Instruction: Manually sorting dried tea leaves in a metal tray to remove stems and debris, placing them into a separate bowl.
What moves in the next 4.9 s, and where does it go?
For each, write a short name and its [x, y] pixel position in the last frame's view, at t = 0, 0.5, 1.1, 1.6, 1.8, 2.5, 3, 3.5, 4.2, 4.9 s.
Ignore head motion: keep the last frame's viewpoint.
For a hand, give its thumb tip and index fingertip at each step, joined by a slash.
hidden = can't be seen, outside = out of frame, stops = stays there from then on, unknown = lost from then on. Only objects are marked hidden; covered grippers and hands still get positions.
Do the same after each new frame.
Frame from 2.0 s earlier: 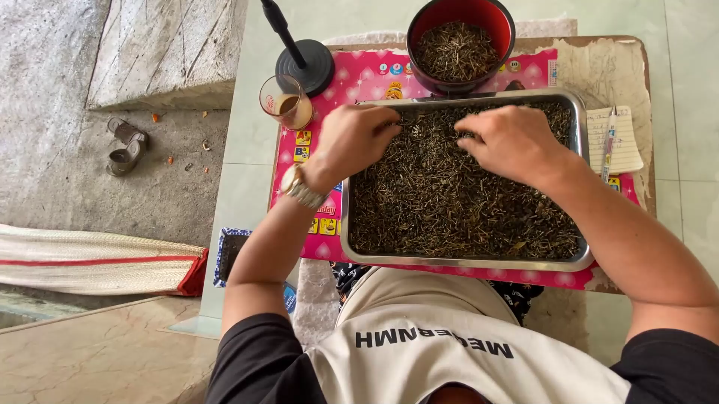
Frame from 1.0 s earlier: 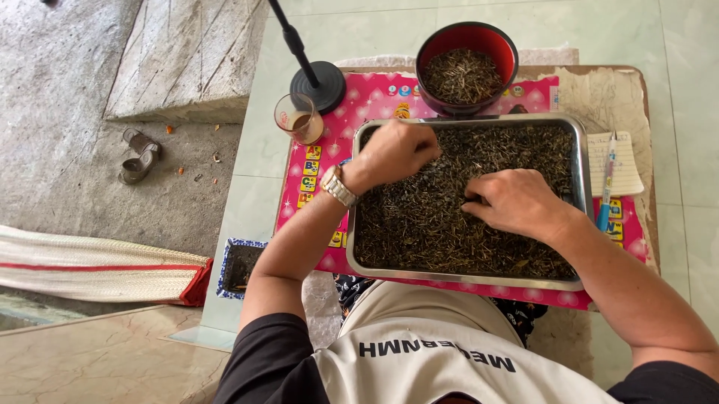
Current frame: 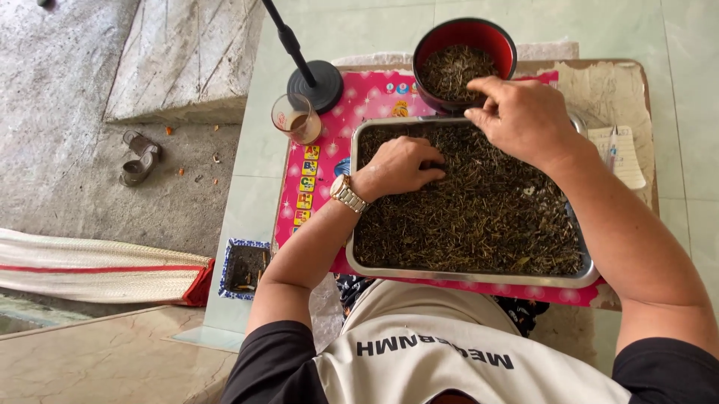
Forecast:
left hand: [442, 174]/[442, 162] [441, 160]/[433, 154] [435, 170]/[431, 162] [439, 172]/[429, 167] [439, 174]/[429, 167] [439, 174]/[429, 166] [437, 175]/[430, 166] [438, 176]/[429, 168] [436, 179]/[437, 175] [437, 258]/[430, 250]
right hand: [468, 115]/[467, 85] [479, 165]/[481, 159] [472, 164]/[468, 163] [491, 147]/[490, 153] [486, 159]/[482, 156] [487, 169]/[486, 168] [490, 180]/[491, 181] [478, 98]/[479, 71] [484, 186]/[477, 166] [444, 260]/[451, 253]

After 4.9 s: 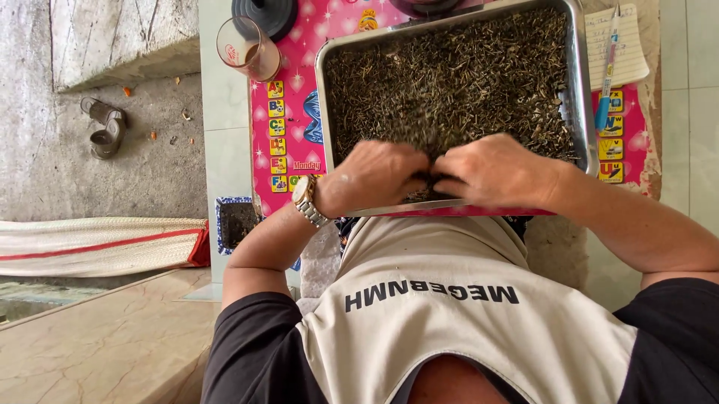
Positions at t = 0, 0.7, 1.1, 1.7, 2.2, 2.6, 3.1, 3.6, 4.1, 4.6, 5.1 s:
pile of dried tea leaves: [452, 105] [450, 127] [446, 122] stops
left hand: [423, 183]/[416, 176] [404, 114]/[405, 106] [411, 112]/[408, 111] outside/[390, 5] [390, 67]/[397, 75] [416, 75]/[411, 70] [406, 76]/[402, 87] outside [386, 81]/[371, 82] [413, 96]/[414, 94] [390, 105]/[364, 98]
right hand: [432, 184]/[439, 176] [435, 102]/[435, 95] [437, 113]/[437, 107] [438, 120]/[442, 95] [455, 84]/[446, 67] [435, 85]/[436, 75] [437, 90]/[437, 89] [448, 82]/[455, 87] [432, 61]/[431, 36] [443, 87]/[446, 90] [474, 47]/[480, 28]

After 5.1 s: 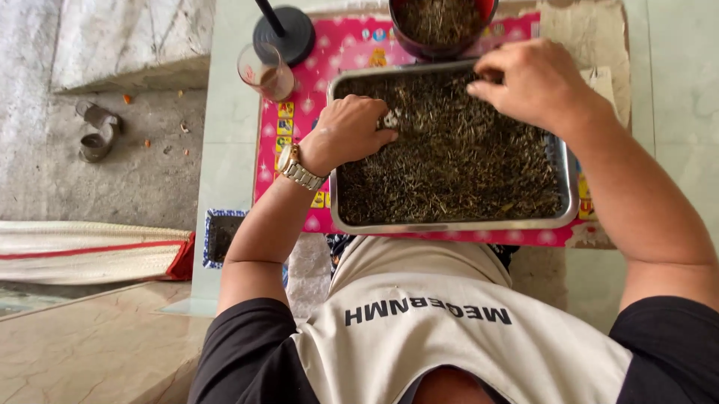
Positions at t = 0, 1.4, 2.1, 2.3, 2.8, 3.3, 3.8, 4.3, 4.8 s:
left hand: [395, 136]/[372, 127] [415, 135]/[424, 100] [406, 103]/[408, 95] [416, 102]/[418, 96] [414, 79]/[418, 74] [405, 93]/[405, 83] [406, 120]/[410, 114] [411, 116]/[407, 112] [448, 50]/[452, 38]
right hand: [475, 92]/[480, 78] [474, 142]/[463, 88] [456, 111]/[452, 103] [460, 101]/[460, 102] [458, 106]/[463, 110] [464, 82]/[464, 84] [429, 144]/[428, 119] [437, 124]/[438, 122] [441, 113]/[441, 114]

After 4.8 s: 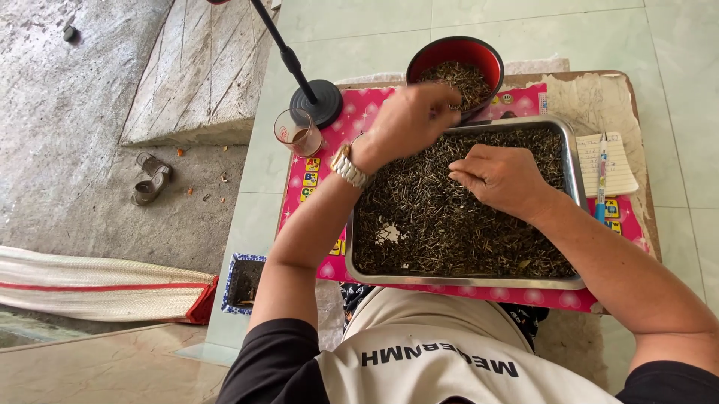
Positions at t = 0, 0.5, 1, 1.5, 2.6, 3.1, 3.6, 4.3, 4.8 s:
left hand: [458, 117]/[461, 106] [432, 176]/[431, 169] [430, 172]/[428, 166] [432, 180]/[427, 174] [435, 86]/[430, 108] [425, 121]/[427, 121] [416, 152]/[410, 158] [425, 163]/[422, 165] [419, 155]/[416, 153]
right hand: [454, 170]/[455, 171] [464, 159]/[450, 157] [462, 131]/[451, 129] [444, 192]/[453, 174] [445, 174]/[440, 165] [460, 118]/[455, 126] [442, 149]/[445, 144] [463, 141]/[460, 141] [460, 168]/[462, 161]

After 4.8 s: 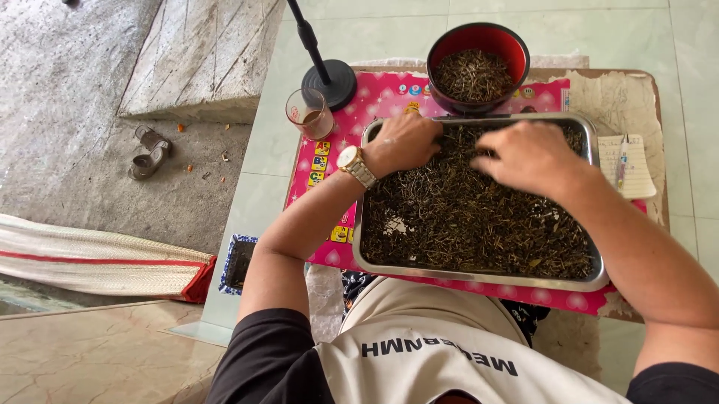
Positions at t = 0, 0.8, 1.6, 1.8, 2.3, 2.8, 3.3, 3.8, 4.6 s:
pile of dried tea leaves: [476, 204] [476, 204] [476, 204] [476, 204] [476, 204] [476, 204] [471, 188] [473, 191] [478, 203]
left hand: [434, 149]/[431, 146] [430, 177]/[430, 172] [428, 135]/[434, 141] [436, 138]/[433, 142] [424, 137]/[421, 149] [419, 149]/[406, 149] [453, 204]/[465, 149] [426, 255]/[429, 253] [429, 190]/[426, 182]
right hand: [480, 165]/[481, 158] [488, 179]/[483, 179] [468, 142]/[471, 141] [464, 140]/[464, 137] [490, 160]/[492, 162] [511, 161]/[512, 135] [484, 210]/[466, 141] [491, 261]/[480, 248] [486, 158]/[485, 162]

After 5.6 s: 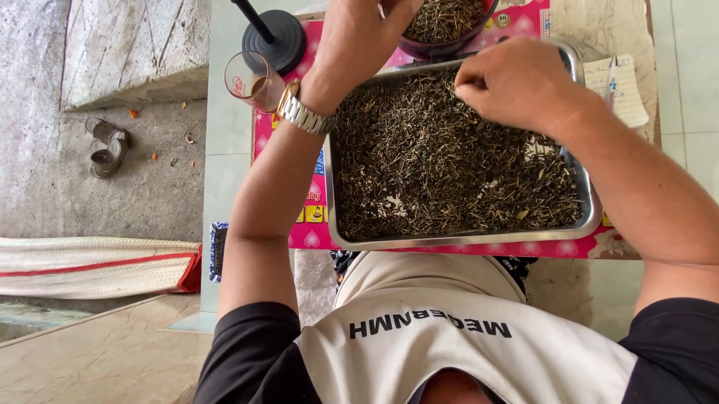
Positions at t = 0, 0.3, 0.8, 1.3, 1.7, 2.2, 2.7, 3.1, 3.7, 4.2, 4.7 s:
right hand: [460, 85]/[459, 92] [453, 44]/[454, 34] [451, 100]/[457, 98] [462, 91]/[462, 88] [429, 87]/[442, 84] [451, 100]/[452, 99] [453, 23]/[454, 12] [433, 79]/[428, 74] [421, 99]/[430, 96] [468, 70]/[472, 71] [488, 136]/[489, 87]

